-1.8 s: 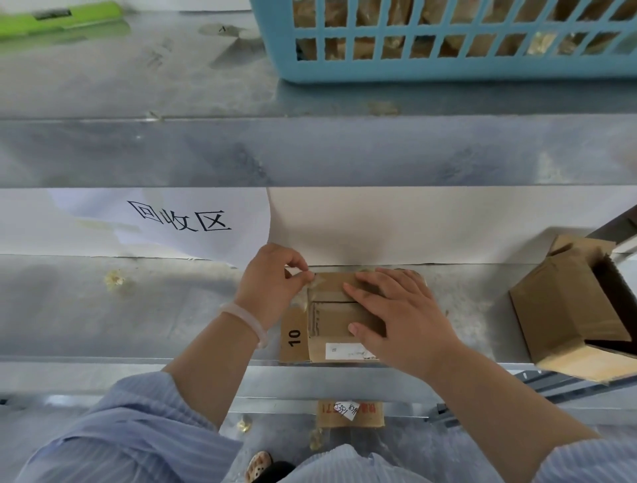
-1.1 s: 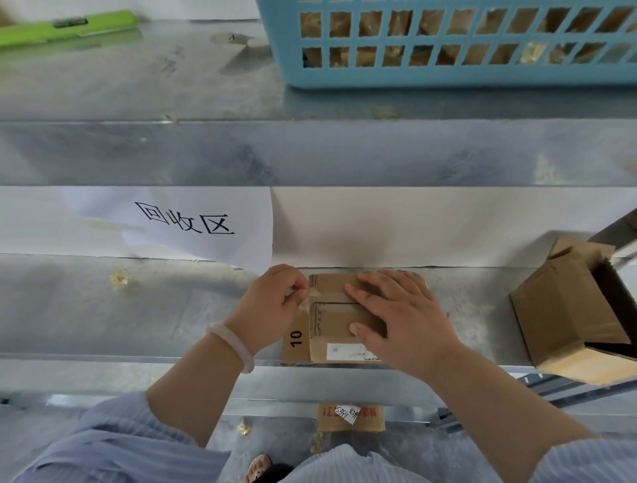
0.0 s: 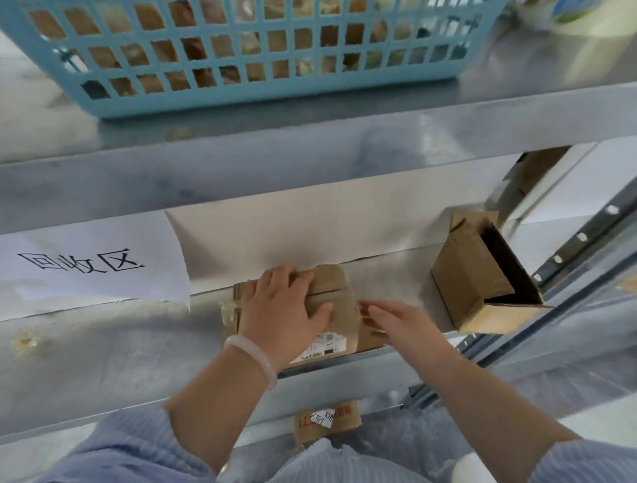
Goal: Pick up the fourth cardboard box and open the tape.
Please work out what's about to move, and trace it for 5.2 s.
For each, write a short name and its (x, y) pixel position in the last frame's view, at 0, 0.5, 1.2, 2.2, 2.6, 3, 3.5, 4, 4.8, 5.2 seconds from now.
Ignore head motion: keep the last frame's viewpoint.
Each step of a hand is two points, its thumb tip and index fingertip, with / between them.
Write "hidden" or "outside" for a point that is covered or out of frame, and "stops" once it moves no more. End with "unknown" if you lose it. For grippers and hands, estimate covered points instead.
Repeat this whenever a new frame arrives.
strip of clear packing tape: (333, 292) (358, 323) (363, 322) (355, 309) (353, 306) (350, 305) (349, 306) (350, 304) stops
left hand: (329, 303)/(312, 275) (330, 309)/(312, 278) (334, 304)/(315, 272) (330, 310)/(316, 279) (328, 314)/(316, 283) (328, 316)/(311, 282) (327, 317)/(312, 280) (323, 299)/(312, 276) stops
right hand: (368, 310)/(357, 307) (352, 330)/(359, 330) (365, 323)/(365, 326) (355, 311)/(358, 306) (370, 302)/(357, 304) (343, 272)/(338, 283) (340, 282)/(342, 283) (338, 269)/(339, 275) (348, 274)/(356, 274) (349, 276)/(350, 281)

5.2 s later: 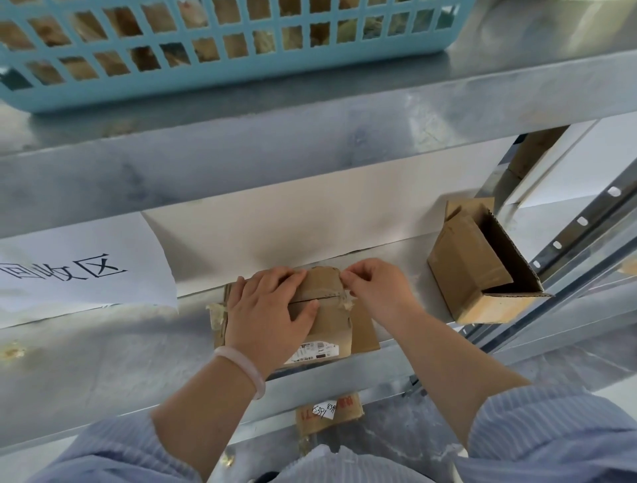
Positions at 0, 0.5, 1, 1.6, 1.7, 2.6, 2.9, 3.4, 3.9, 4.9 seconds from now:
strip of clear packing tape: (344, 296) (346, 296) (346, 298) (344, 296) (345, 296) (305, 284) (303, 283) (295, 287) (307, 297) hidden
left hand: (315, 301)/(304, 270) (316, 300)/(304, 271) (316, 301)/(303, 271) (316, 301)/(303, 274) (317, 301)/(303, 273) (310, 297)/(302, 280) (302, 280)/(313, 294) (301, 290)/(294, 289) (315, 290)/(303, 284) (287, 301)/(288, 306)
right hand: (342, 271)/(343, 276) (349, 281)/(352, 282) (346, 285)/(345, 288) (345, 290)/(348, 287) (347, 298)/(349, 290) (309, 275)/(306, 271) (310, 280)/(305, 276) (314, 312)/(316, 276) (312, 316)/(314, 273) (303, 317)/(294, 279)

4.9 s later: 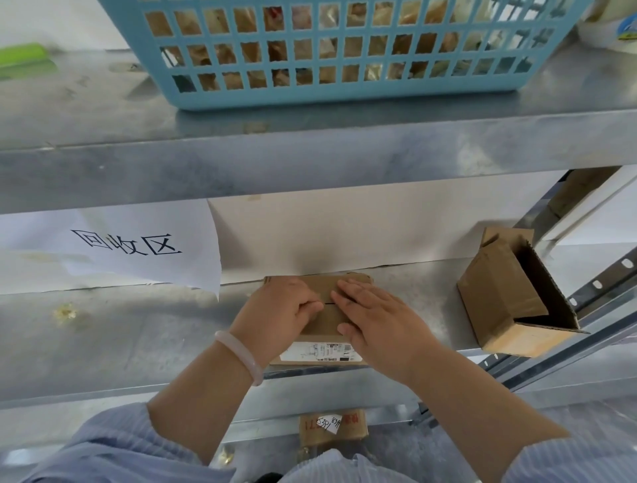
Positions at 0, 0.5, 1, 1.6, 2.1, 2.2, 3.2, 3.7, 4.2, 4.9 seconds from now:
strip of clear packing tape: hidden hidden hidden (294, 311) hidden hidden hidden (260, 307) (256, 306) (229, 304)
left hand: (323, 300)/(322, 306) (314, 300)/(308, 305) (306, 294)/(306, 300) (298, 301)/(297, 308) (287, 289)/(283, 293) (270, 291)/(267, 297) (250, 302)/(253, 305) (261, 303)/(258, 303) (259, 316)/(250, 302) (211, 309)/(216, 298)
right hand: (337, 318)/(330, 282) (322, 327)/(329, 277) (324, 326)/(331, 277) (314, 313)/(321, 276) (317, 313)/(323, 280) (316, 314)/(323, 280) (317, 314)/(323, 280) (318, 314)/(329, 288) (318, 314)/(327, 284) (362, 299)/(346, 282)

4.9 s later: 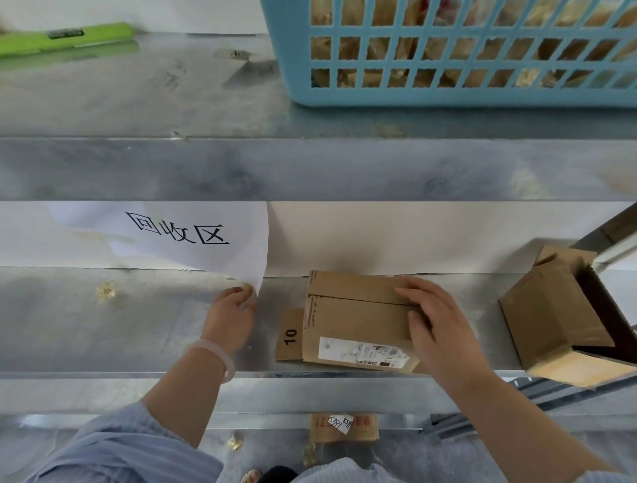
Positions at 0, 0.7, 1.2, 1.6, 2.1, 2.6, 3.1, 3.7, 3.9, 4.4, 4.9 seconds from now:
cardboard box marked 10: (360, 323) (366, 325) (361, 321) (367, 310) (372, 348) (352, 364) (349, 365) (350, 373) (349, 368) (347, 368) (315, 386)
strip of clear packing tape: (267, 298) (242, 293) stops
left hand: (250, 302)/(253, 291) (304, 307)/(314, 295) (354, 332)/(319, 278) (282, 312)/(299, 261) (321, 357)/(334, 341) (337, 376)/(325, 327) (343, 378)/(330, 319) (341, 386)/(330, 328) (342, 381)/(329, 327) (308, 363)/(284, 318) (265, 394)/(250, 346)
right hand: (411, 309)/(396, 290) (423, 316)/(416, 300) (369, 337)/(408, 287) (449, 319)/(428, 291) (415, 343)/(414, 326) (397, 372)/(416, 333) (366, 369)/(379, 315) (369, 362)/(375, 324) (371, 356)/(377, 311) (385, 361)/(399, 317) (366, 398)/(389, 356)

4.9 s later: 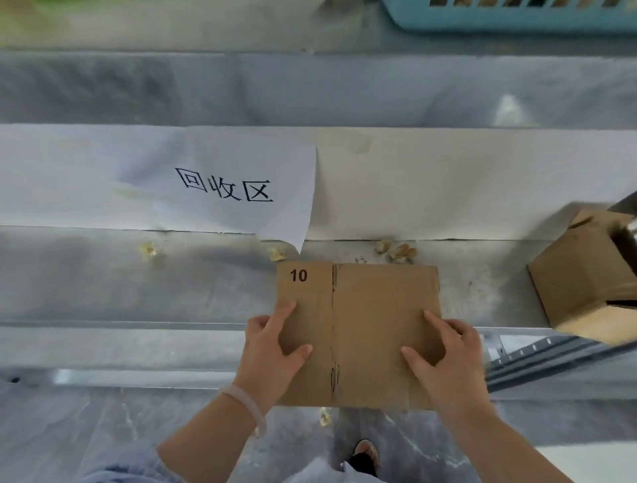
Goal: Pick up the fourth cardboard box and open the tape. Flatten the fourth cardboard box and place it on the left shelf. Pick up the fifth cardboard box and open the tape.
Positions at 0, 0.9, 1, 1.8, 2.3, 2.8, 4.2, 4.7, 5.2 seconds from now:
cardboard box marked 10: (356, 336) outside outside outside outside outside hidden hidden hidden
left hand: (309, 342)/(293, 299) outside outside outside outside outside outside (108, 482)/(172, 422) (392, 367)/(441, 323)
right hand: (404, 347)/(426, 311) outside outside outside outside outside outside outside (423, 420)/(528, 406)

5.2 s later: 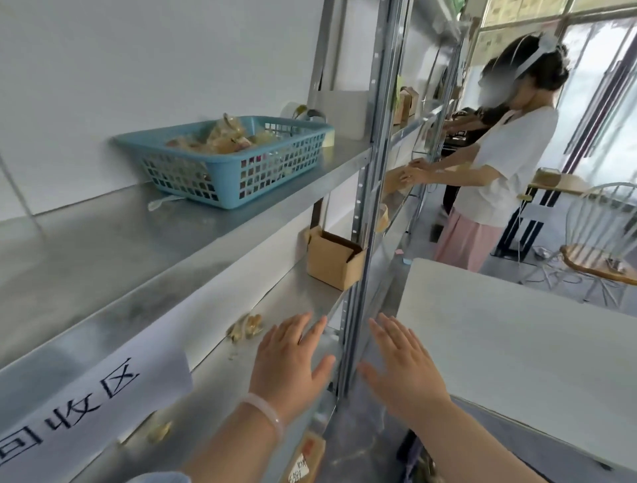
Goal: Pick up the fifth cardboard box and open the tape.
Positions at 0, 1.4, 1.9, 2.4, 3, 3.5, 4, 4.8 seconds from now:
small cardboard box with white label: (334, 259) (323, 256) (329, 256) (310, 263) (302, 280) stops
left hand: (330, 354)/(323, 317) (333, 258)/(297, 255) (330, 273)/(311, 264) (259, 291)/(255, 277) (294, 299)/(291, 298) (293, 297)/(292, 301) (292, 299)/(297, 302) (292, 294)/(296, 299)
right hand: (360, 357)/(371, 311) (337, 265)/(331, 258) (334, 261)/(336, 256) (321, 273)/(309, 236) (309, 292)/(292, 275) stops

